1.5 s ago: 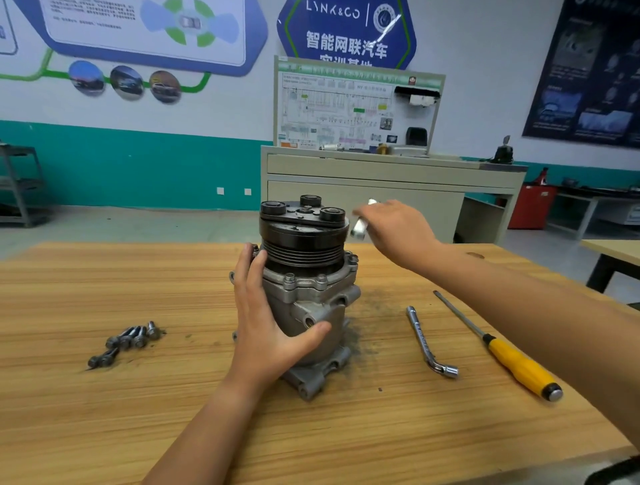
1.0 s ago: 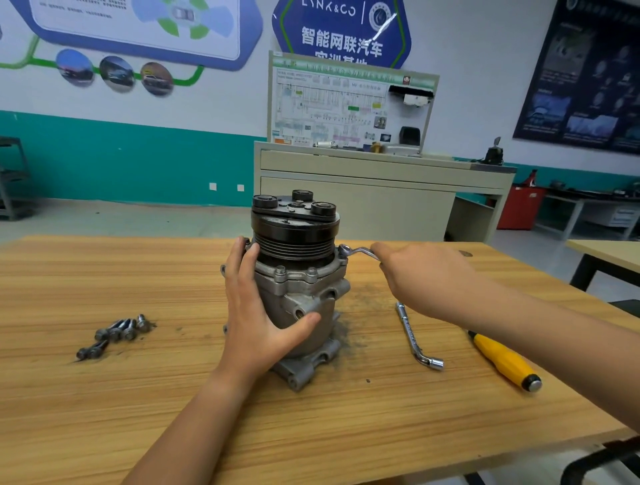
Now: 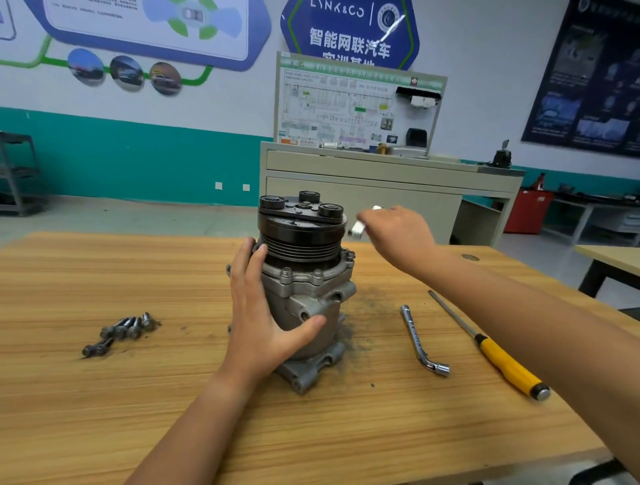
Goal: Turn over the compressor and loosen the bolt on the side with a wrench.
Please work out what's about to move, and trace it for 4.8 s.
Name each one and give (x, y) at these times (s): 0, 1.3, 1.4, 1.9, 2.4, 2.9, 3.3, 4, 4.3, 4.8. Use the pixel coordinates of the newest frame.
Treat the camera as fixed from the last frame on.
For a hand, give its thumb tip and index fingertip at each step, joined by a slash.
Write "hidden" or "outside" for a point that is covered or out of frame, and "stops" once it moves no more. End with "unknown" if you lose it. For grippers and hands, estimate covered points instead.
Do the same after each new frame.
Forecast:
silver offset ring wrench: (360, 226) (376, 246) (374, 242) (373, 221) (385, 251) (373, 251) (371, 250) (369, 251) (375, 246) (356, 237)
left hand: (324, 314)/(270, 241) (322, 308)/(267, 242) (324, 311)/(268, 244) (324, 312)/(272, 241) (321, 309)/(271, 242) (323, 307)/(257, 245) (326, 303)/(270, 241) (298, 301)/(263, 243) (246, 281)/(223, 248) (241, 280)/(226, 249)
right hand: (374, 231)/(367, 223) (407, 241)/(395, 241) (401, 236)/(385, 236) (381, 233)/(373, 212) (390, 252)/(385, 242) (397, 257)/(391, 249) (406, 255)/(392, 248) (379, 259)/(391, 254) (409, 243)/(390, 236) (363, 227)/(349, 218)

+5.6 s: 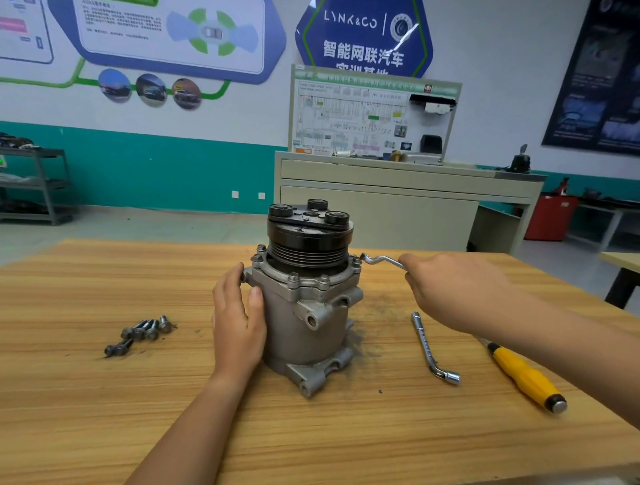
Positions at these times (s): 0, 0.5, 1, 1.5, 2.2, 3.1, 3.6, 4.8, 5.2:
silver offset ring wrench: (391, 261) (379, 258) (375, 247) (390, 216) (380, 256) (409, 174) (392, 258) (374, 244) (430, 215)
right hand: (410, 266)/(402, 262) (389, 271)/(399, 268) (399, 243)/(390, 239) (399, 227)/(403, 225) (401, 264)/(403, 264) (412, 192)/(417, 186) (410, 258)/(397, 257) (409, 242)/(388, 231) (410, 224)/(411, 178)

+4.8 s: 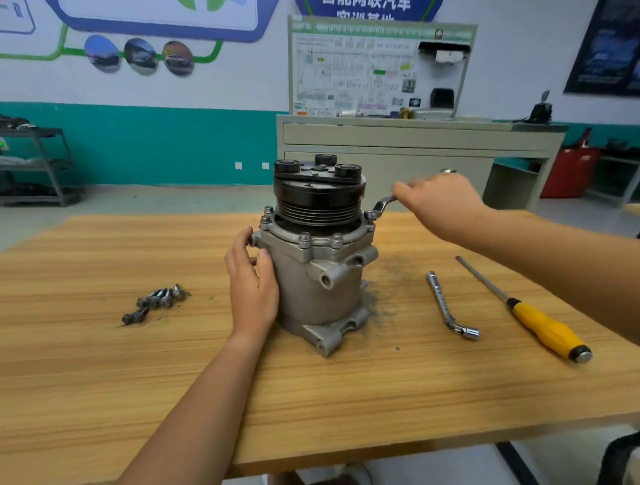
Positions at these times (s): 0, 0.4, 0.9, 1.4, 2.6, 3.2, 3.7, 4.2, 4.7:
silver offset ring wrench: (387, 201) (451, 160) (407, 211) (385, 211) (416, 201) (389, 209) (376, 199) (412, 198) (393, 208)
right hand: (425, 196)/(402, 185) (428, 172)/(429, 119) (427, 220)/(403, 199) (409, 221)/(400, 210) (444, 212)/(420, 193) (415, 213)/(395, 195) (385, 183)/(369, 174) (422, 208)/(427, 216) (412, 211)/(415, 209)

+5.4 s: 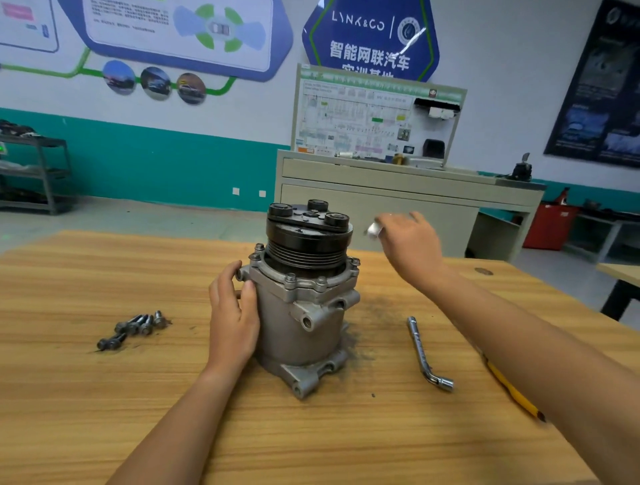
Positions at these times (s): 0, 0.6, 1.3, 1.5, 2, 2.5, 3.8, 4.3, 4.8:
silver offset ring wrench: (375, 229) (374, 257) (382, 257) (379, 253) (369, 241) (419, 212) (394, 268) (392, 254) (365, 242)
right hand: (379, 233)/(380, 228) (405, 271)/(395, 260) (408, 256)/(408, 255) (403, 253)/(398, 247) (390, 234)/(370, 222) (404, 215)/(397, 219) (429, 281)/(402, 259) (413, 252)/(409, 247) (382, 230)/(363, 224)

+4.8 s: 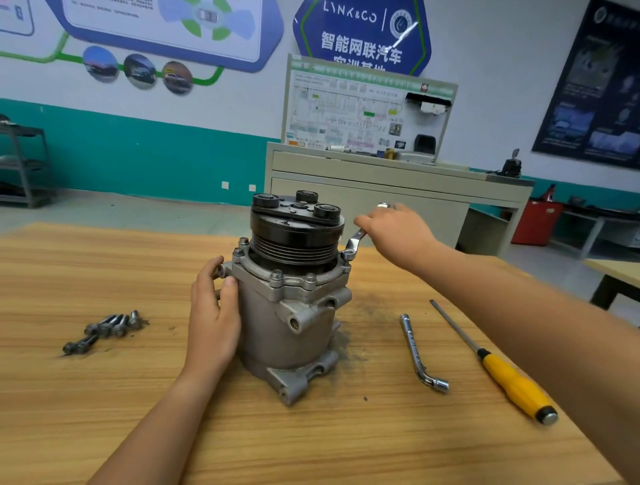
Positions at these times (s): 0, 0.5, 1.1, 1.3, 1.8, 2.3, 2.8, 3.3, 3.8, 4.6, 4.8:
silver offset ring wrench: (358, 236) (407, 226) (373, 252) (381, 248) (354, 239) (389, 199) (370, 251) (363, 249) (359, 250) (362, 248) (364, 247)
right hand: (375, 224)/(356, 217) (417, 241)/(399, 229) (409, 262)/(404, 261) (394, 255)/(393, 235) (367, 221)/(348, 215) (394, 218)/(393, 203) (408, 268)/(392, 264) (401, 261)/(395, 268) (401, 268)/(391, 274) (381, 263)/(387, 264) (380, 259)/(391, 260)

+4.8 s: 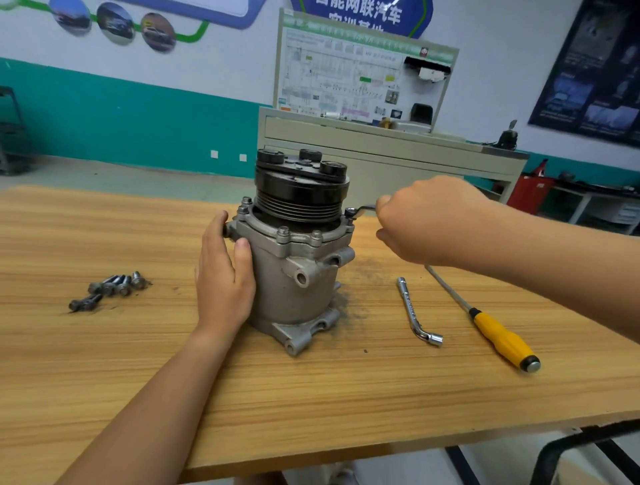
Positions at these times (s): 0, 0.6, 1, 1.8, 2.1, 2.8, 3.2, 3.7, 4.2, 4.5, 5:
silver offset ring wrench: (368, 207) (372, 210) (379, 208) (386, 201) (368, 211) (375, 209) (355, 200) (385, 221) (372, 211) (376, 207) (361, 197)
left hand: (239, 237)/(222, 210) (236, 235)/(219, 206) (236, 237)/(218, 207) (232, 235)/(217, 206) (229, 235)/(224, 211) (224, 234)/(221, 211) (220, 231)/(220, 210) (221, 230)/(220, 211) (221, 231)/(219, 209) (222, 229)/(221, 209) (216, 232)/(215, 215)
right hand: (384, 220)/(394, 220) (390, 218)/(395, 218) (403, 203)/(400, 206) (400, 216)/(395, 216) (407, 226)/(389, 217) (410, 210)/(396, 208) (369, 185)/(354, 182) (397, 231)/(393, 233) (388, 226)/(395, 226) (408, 207)/(397, 206) (366, 184)/(357, 172)

